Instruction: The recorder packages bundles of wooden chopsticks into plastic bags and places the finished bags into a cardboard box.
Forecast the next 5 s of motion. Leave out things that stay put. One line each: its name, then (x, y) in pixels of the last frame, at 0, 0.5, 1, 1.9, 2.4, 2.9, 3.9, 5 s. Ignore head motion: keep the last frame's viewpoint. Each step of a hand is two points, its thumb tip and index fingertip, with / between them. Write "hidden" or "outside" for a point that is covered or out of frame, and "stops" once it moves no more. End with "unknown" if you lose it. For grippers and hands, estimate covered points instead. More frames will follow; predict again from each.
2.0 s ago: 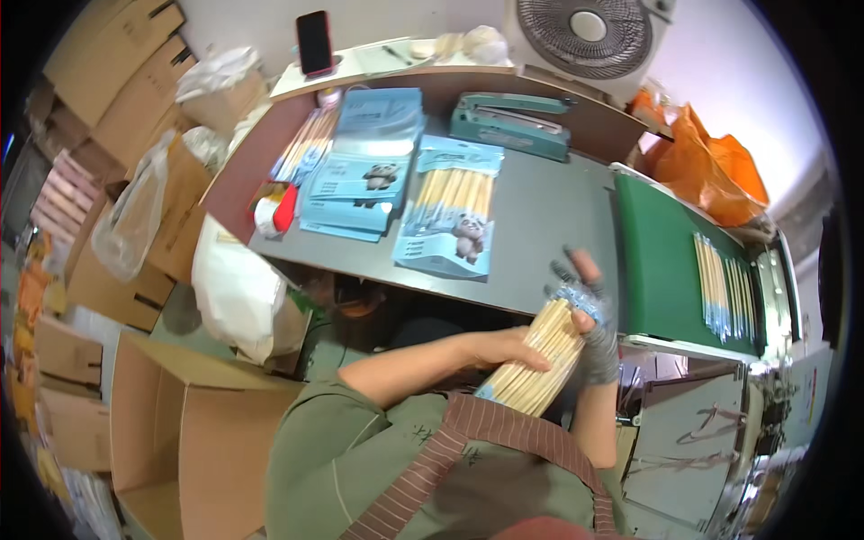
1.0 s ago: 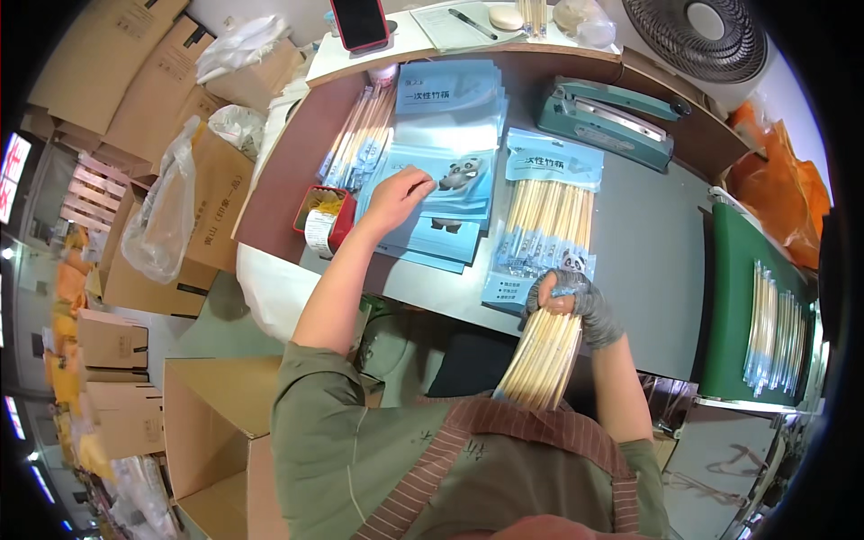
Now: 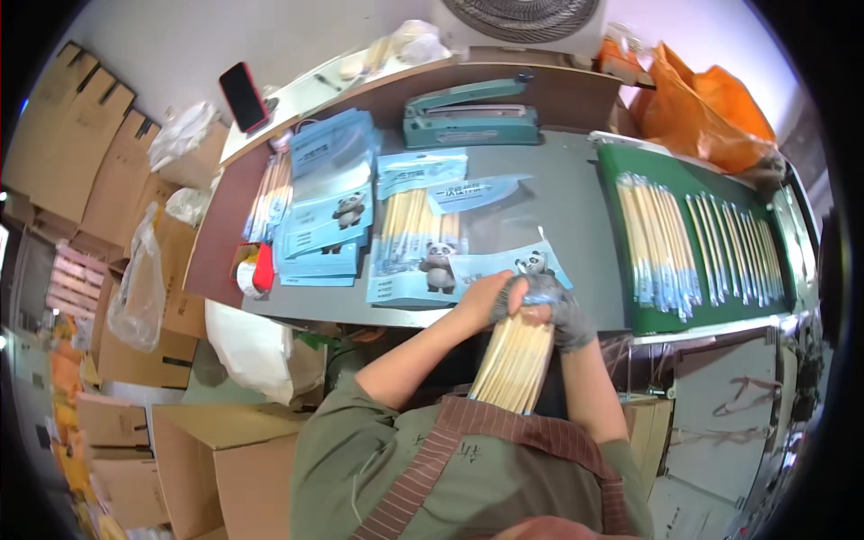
bundle of wrapped chopsticks: (517, 358) (506, 350) (492, 318) (518, 321) (532, 315) (513, 176) (423, 215) (359, 373)
blue panda plastic bag: (497, 236) (487, 220) (497, 266) (517, 299) (508, 352) (502, 135) (402, 207) (308, 431)
filled panda bag of chopsticks: (419, 227) (419, 227) (419, 227) (419, 227) (419, 227) (419, 227) (419, 227) (396, 371)
left hand: (507, 288)/(506, 285) (509, 295)/(515, 277) (455, 338)/(448, 315) (458, 371)/(455, 354) (445, 285)/(455, 269) (406, 57)/(423, 50) (407, 296)/(425, 277) (262, 436)/(263, 381)
right hand: (532, 315)/(518, 306) (510, 278)/(501, 276) (516, 353)/(547, 332) (539, 380)/(543, 356) (628, 325)/(627, 289) (599, 50)/(590, 54) (480, 301)/(471, 287) (425, 299)/(420, 299)

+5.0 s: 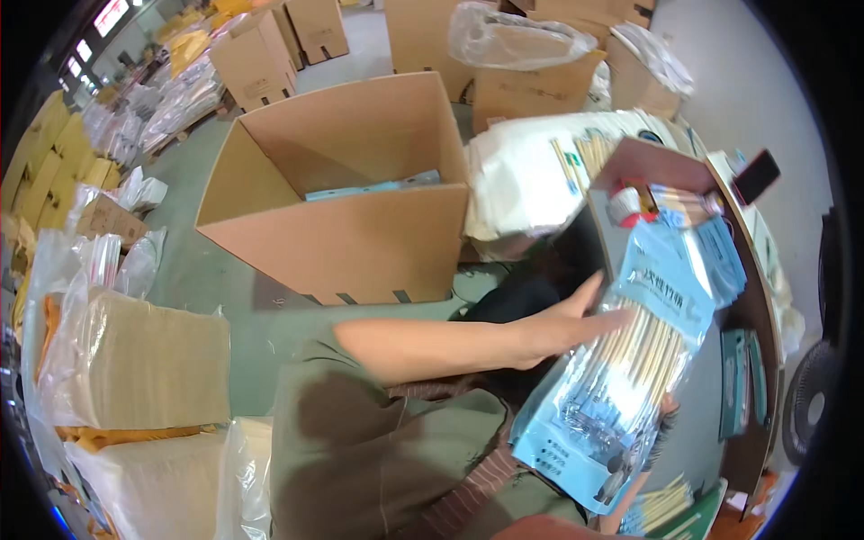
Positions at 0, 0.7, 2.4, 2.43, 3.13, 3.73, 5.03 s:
bundle of wrapped chopsticks: (624, 371) (374, 165) hidden hidden hidden hidden hidden
blue panda plastic bag: (624, 367) (373, 171) hidden hidden hidden hidden hidden
filled panda bag of chopsticks: (607, 391) (370, 169) hidden hidden hidden hidden hidden
bundle of wrapped chopsticks: (659, 508) hidden (671, 500) (668, 503) (686, 429) (689, 418) (713, 433)
left hand: (630, 327)/(620, 280) (363, 160)/(362, 161) (661, 494)/(685, 465) (662, 488)/(686, 459) (666, 436)/(693, 401) (696, 415)/(688, 409) (658, 449)/(705, 418)
right hand: (659, 401)/(651, 392) (576, 158)/(576, 153) (620, 479)/(649, 499) (622, 475)/(653, 493) (639, 535)/outside (684, 416)/(688, 424) (682, 446)/(707, 443)

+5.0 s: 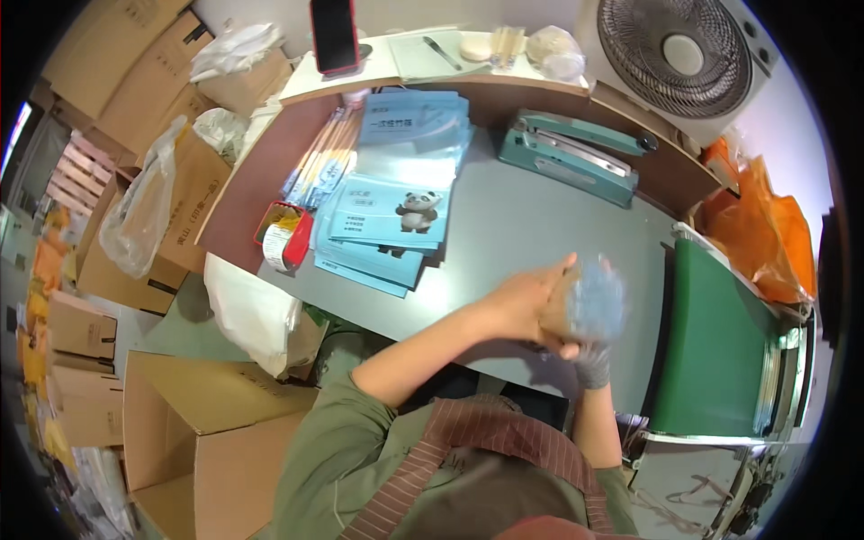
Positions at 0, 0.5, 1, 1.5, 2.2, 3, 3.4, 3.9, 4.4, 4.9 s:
bundle of wrapped chopsticks: (583, 304) (512, 368) (523, 372) (558, 425) (550, 419) (537, 378) (541, 375) (542, 368) (656, 347) (620, 275)
blue panda plastic bag: (402, 169) (402, 169) (400, 170) (437, 192) (515, 278) (569, 298) (581, 260) (556, 340) (644, 311) (615, 270)
blue panda plastic bag: hidden hidden hidden (419, 211) (455, 241) (496, 270) stops
left hand: (558, 354)/(572, 258) (509, 361)/(504, 347) (370, 214)/(363, 211) (401, 182)/(402, 176) (532, 346)/(534, 322) (493, 362)/(498, 335) (513, 321)/(509, 313) (469, 387)/(470, 382) (612, 204)/(600, 223) (569, 226)/(555, 223)
right hand: (564, 354)/(608, 268) (551, 314)/(528, 309) (552, 320)/(537, 323) (583, 363)/(566, 360) (561, 356)/(540, 353) (545, 402)/(578, 378) (579, 351)/(585, 336) (540, 426)/(549, 422) (704, 300)/(695, 315) (658, 338)/(651, 329)

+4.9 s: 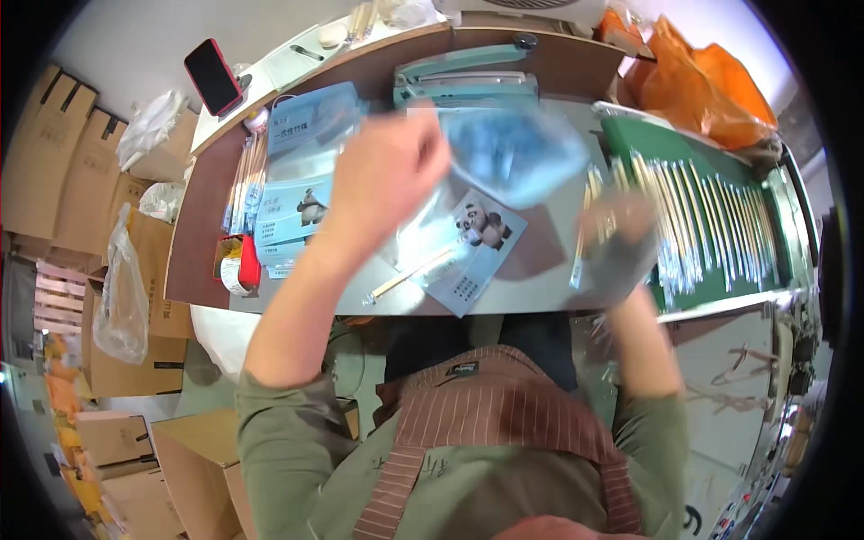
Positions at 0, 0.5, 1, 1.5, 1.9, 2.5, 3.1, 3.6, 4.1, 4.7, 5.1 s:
bundle of wrapped chopsticks: (502, 151) (461, 174) (461, 160) (464, 177) (453, 171) stops
blue panda plastic bag: (502, 151) (461, 181) (459, 162) (464, 177) (450, 176) stops
blue panda plastic bag: (439, 236) (439, 236) (439, 236) (404, 219) (301, 181) (327, 156) (346, 145) stops
bundle of wrapped chopsticks: (661, 223) (661, 223) (661, 223) (661, 223) (661, 223) (661, 223) (626, 226) (577, 197) (581, 220) (566, 222) (566, 222)
single wrapped chopstick pair: (416, 273) (451, 316) (456, 220) (432, 194) hidden hidden hidden hidden hidden hidden hidden
left hand: (444, 135)/(430, 138) (431, 238)/(441, 221) (448, 219)/(453, 205) (397, 246)/(351, 233) (277, 172)/(278, 147) (365, 171)/(359, 143) (529, 226)/(513, 181) (515, 214)/(491, 165) (521, 200)/(509, 171) (441, 187)/(427, 169) (482, 189)/(469, 164)
right hand: (590, 201)/(579, 196) (451, 320)/(446, 308) (482, 242)/(473, 217) (527, 241)/(522, 205) (540, 189)/(536, 173) (518, 308)/(518, 288) (598, 289)/(628, 262) (563, 287)/(561, 248) (757, 282)/(772, 287) (753, 300)/(760, 303) (748, 305)/(755, 302)

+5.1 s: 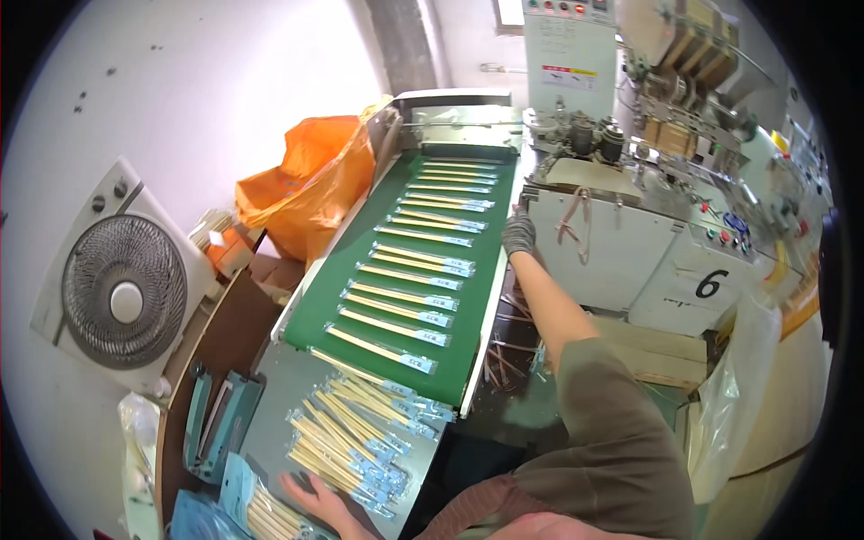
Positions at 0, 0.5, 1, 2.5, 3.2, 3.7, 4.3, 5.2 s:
blue panda plastic bag: (203, 521) (203, 521) (203, 521) (203, 521) (203, 521) (203, 521) outside outside
bundle of wrapped chopsticks: (351, 445) (351, 445) (344, 444) (344, 484) (290, 478) (393, 532) outside outside
left hand: (306, 478)/(283, 474) (316, 475)/(294, 471) (351, 453)/(314, 448) (324, 451)/(305, 451) (352, 478)/(302, 451) (398, 532)/(383, 519) outside outside
right hand: (517, 216)/(517, 204) (510, 211)/(510, 198) (494, 166)/(497, 150) (313, 449)/(314, 435) (323, 510)/(272, 444) (352, 486)/(343, 491) (343, 514)/(345, 518) (343, 511)/(345, 515)

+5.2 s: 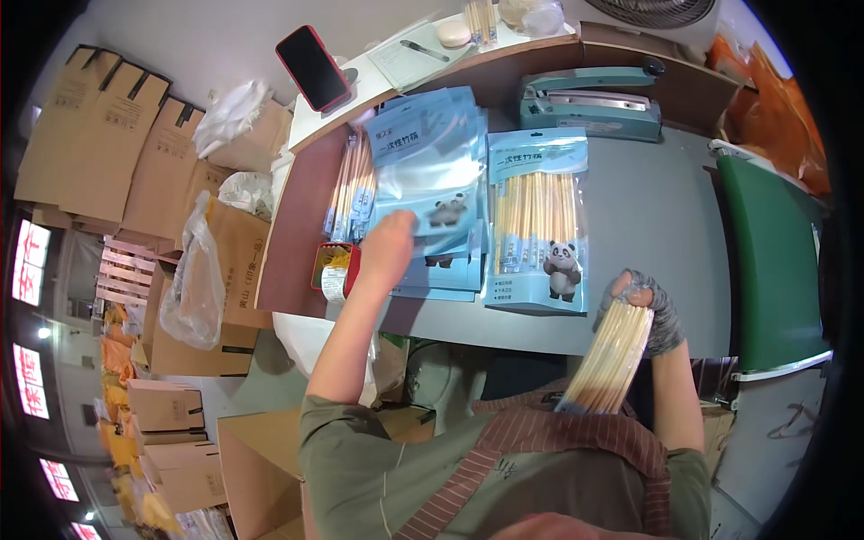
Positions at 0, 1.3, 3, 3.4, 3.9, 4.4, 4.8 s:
blue panda plastic bag: (425, 169) (530, 155) (652, 338) (677, 216) (557, 140) (518, 100) (550, 203)
bundle of wrapped chopsticks: (610, 355) (659, 394) (644, 349) (680, 284) (556, 193) (517, 114) (550, 200)
blue panda plastic bag: hidden (436, 212) (447, 226) stops
left hand: (411, 227)/(407, 217) (558, 211)/(557, 193) (575, 404)/(604, 380) (626, 120)/(654, 107) (486, 94)/(526, 88) (407, 118)/(440, 84) (520, 295)/(530, 266)
right hand: (635, 293)/(617, 293) (702, 346)/(683, 336) (668, 401)/(673, 385) (790, 163)/(773, 166) (598, 139)/outside (599, 101)/(605, 88) (572, 292)/(573, 282)

